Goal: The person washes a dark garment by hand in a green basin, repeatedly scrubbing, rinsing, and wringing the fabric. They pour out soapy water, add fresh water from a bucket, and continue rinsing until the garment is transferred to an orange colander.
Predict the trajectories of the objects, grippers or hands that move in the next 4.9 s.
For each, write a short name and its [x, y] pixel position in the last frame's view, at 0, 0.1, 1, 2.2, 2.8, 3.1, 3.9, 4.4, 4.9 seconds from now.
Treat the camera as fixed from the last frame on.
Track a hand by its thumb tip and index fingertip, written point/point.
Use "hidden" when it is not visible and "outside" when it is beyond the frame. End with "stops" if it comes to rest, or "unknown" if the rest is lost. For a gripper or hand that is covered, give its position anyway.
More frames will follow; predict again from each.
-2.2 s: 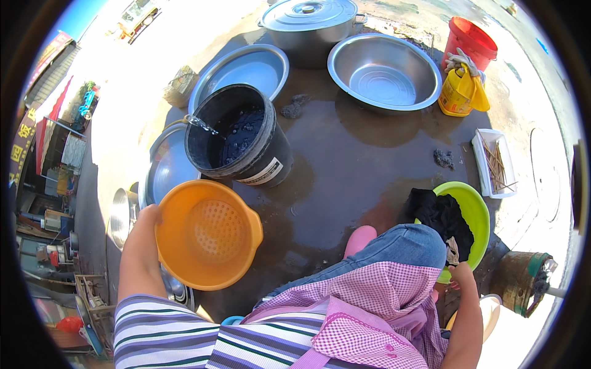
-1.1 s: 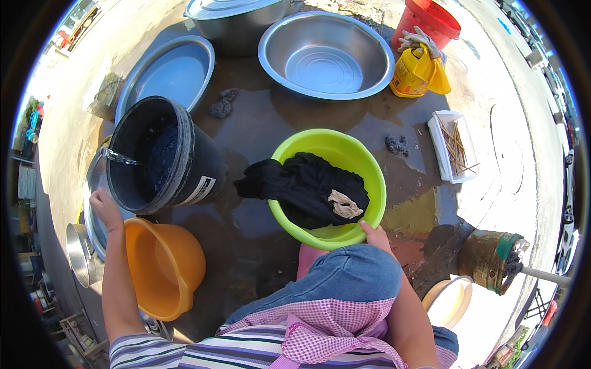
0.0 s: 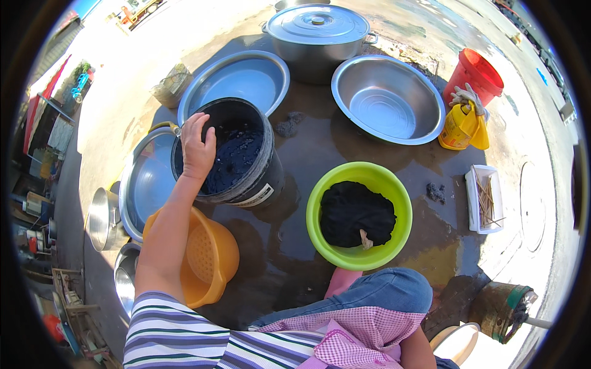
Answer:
green plastic basin: [359, 216] [359, 216] [359, 216] [362, 216] [386, 228] [382, 228] [379, 226] [381, 227] [384, 228]
black bucket: [229, 154] [229, 154] [243, 157] [285, 163] [350, 186] [349, 185] [357, 196] [356, 192] [347, 190]
yellow hose with metal tip: [164, 125] [167, 124] [181, 130] stops
left hand: [211, 129]/[207, 117] [167, 126]/[162, 119] [191, 154]/[189, 144] [216, 127]/[214, 115] [302, 139]/[289, 121] [303, 118]/[287, 131] [300, 135]/[281, 150] [305, 142]/[283, 151] [312, 146]/[288, 155]
right hand: [391, 284]/[391, 281] [392, 284]/[392, 281] [420, 283]/[420, 282] [383, 251]/[381, 252] [400, 259]/[401, 261] [396, 258]/[396, 261] [397, 256]/[397, 261] [400, 259]/[399, 263] [404, 259]/[403, 265]

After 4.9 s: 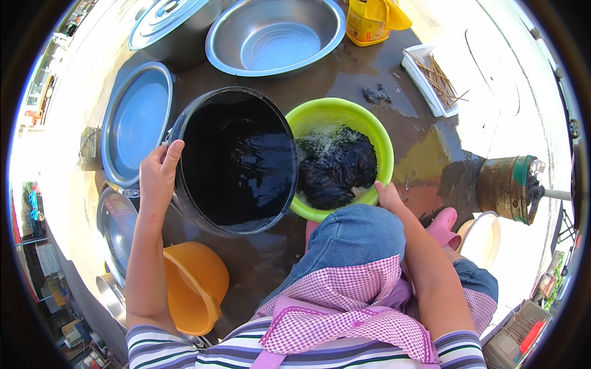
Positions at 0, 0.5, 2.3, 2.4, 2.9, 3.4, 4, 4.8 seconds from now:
green plastic basin: [336, 160] [339, 155] [316, 163] stops
black bucket: [233, 162] [215, 162] [191, 227] [193, 222] [193, 224] [192, 191] [178, 193] [157, 164]
left hand: [180, 140]/[174, 160] [163, 145]/[155, 150] [213, 277]/[221, 270] [204, 276]/[224, 269] [138, 240]/[142, 242] [119, 183]/[126, 181] [107, 191]/[111, 189] [117, 195]/[117, 187]
right hand: [375, 180]/[379, 185] [382, 181]/[383, 188] [244, 238]/[236, 224] [246, 235]/[235, 220] [232, 260]/[251, 255] [220, 189]/[242, 160] [204, 234]/[219, 238] [187, 176]/[207, 169]

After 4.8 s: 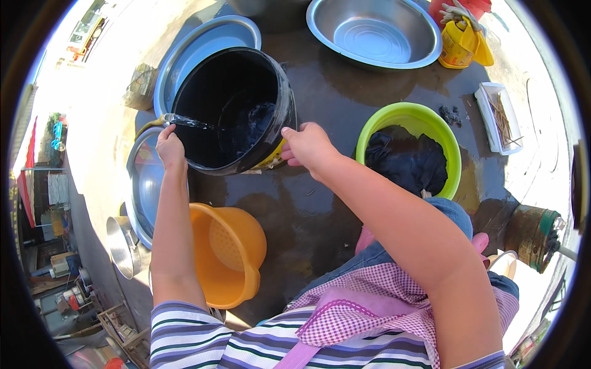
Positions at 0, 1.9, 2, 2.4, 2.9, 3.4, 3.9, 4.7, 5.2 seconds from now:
green plastic basin: [408, 157] [408, 157] [449, 167] [440, 171] [434, 173] stops
black bucket: [235, 112] [256, 116] stops
orange colander: [222, 255] [231, 247] [229, 248] [271, 237] [355, 168] stops
black garment: [406, 162] [406, 162] [452, 159] [456, 167] [459, 162] [468, 157] [470, 158] [474, 159] [462, 156]
small beige cloth: hidden hidden hidden [428, 201] [429, 188] [431, 174] [433, 186] [432, 190] hidden
left hand: [172, 133]/[173, 125] [245, 273]/[254, 253] [237, 275]/[247, 257] [264, 218]/[268, 217] [423, 177]/[435, 163] [443, 145]/[437, 149] [437, 160]/[431, 156] [440, 155]/[442, 156] [431, 146]/[434, 152]
right hand: [282, 131]/[298, 131] [436, 198]/[446, 172] [436, 198]/[446, 171] [447, 187]/[445, 195] [426, 197]/[434, 176] [443, 171]/[448, 161] [453, 168]/[457, 165] [456, 163]/[458, 170] [438, 164]/[444, 156]

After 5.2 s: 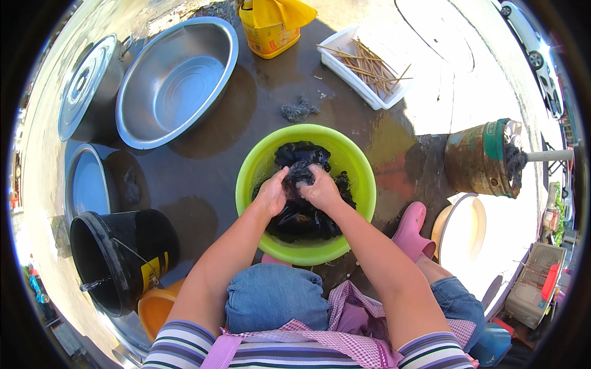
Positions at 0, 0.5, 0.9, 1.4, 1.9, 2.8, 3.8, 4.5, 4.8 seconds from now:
black garment: [299, 184] [303, 188] [299, 183] [301, 197] [290, 195] [294, 195] [296, 190] [304, 186] [303, 192]
left hand: [287, 168]/[298, 169] [285, 175]/[275, 170] [294, 172]/[298, 171] [291, 180]/[290, 174] [275, 170]/[281, 171] [274, 170]/[274, 167] [281, 173]/[276, 170] [282, 164]/[267, 158] [295, 187]/[279, 164]
right hand: [302, 186]/[309, 169] [321, 185]/[325, 176] [315, 185]/[315, 177] [307, 169]/[313, 170] [306, 180]/[315, 160] [313, 198]/[318, 171] [307, 201]/[314, 177] [324, 188]/[337, 163] [319, 193]/[317, 168]

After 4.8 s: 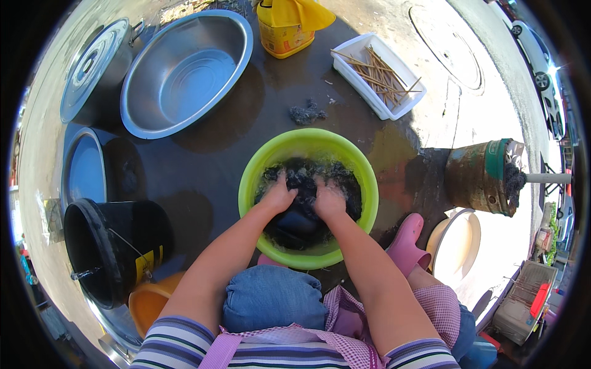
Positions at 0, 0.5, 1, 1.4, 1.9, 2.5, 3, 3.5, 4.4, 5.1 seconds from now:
black garment: [303, 196] [293, 195] [308, 199] [297, 204] [305, 201] [308, 204] [311, 217] [310, 226] [175, 331] hidden
black garment: hidden hidden hidden hidden hidden hidden hidden hidden [295, 213] [306, 195]
left hand: [295, 190]/[281, 166] [296, 175]/[302, 174] [295, 182]/[297, 177] [283, 169]/[317, 183] [287, 166]/[303, 166] [300, 173]/[307, 169] [309, 192]/[316, 190] [317, 200]/[317, 193] [176, 323]/[171, 310] [279, 171]/[303, 183]
right hand: [318, 198]/[319, 173] [291, 204]/[289, 182] [321, 200]/[323, 181] [298, 218]/[290, 205] [322, 219]/[320, 182] [297, 237]/[319, 192] [340, 159]/[321, 152] [315, 162]/[312, 167] [315, 212]/[323, 187] [313, 184]/[315, 170]

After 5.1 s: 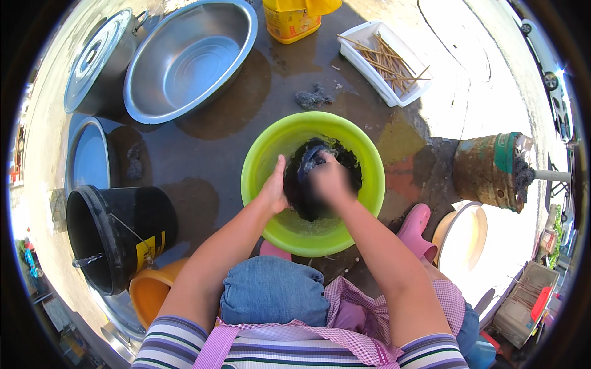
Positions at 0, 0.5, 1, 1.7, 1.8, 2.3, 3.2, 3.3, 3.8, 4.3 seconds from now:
black garment: [309, 180] [307, 187] [311, 179] [302, 181] [303, 179] [293, 179] [302, 174] [300, 176] [308, 173] [303, 177]
left hand: [281, 155]/[306, 169] [299, 166]/[301, 169] [292, 159]/[283, 163] [290, 175]/[277, 153] [290, 184]/[278, 154] [274, 162]/[288, 165] [284, 139]/[305, 147] [280, 143]/[301, 147] [294, 191]/[284, 155] [287, 146]/[308, 152]
right hand: [316, 169]/[318, 155] [320, 162]/[327, 162] [324, 169]/[332, 151] [311, 178]/[317, 157] [303, 207]/[307, 178] [257, 203]/[256, 175] [303, 175]/[310, 145] [274, 193]/[277, 161] [324, 196]/[327, 170] [303, 190]/[306, 169]

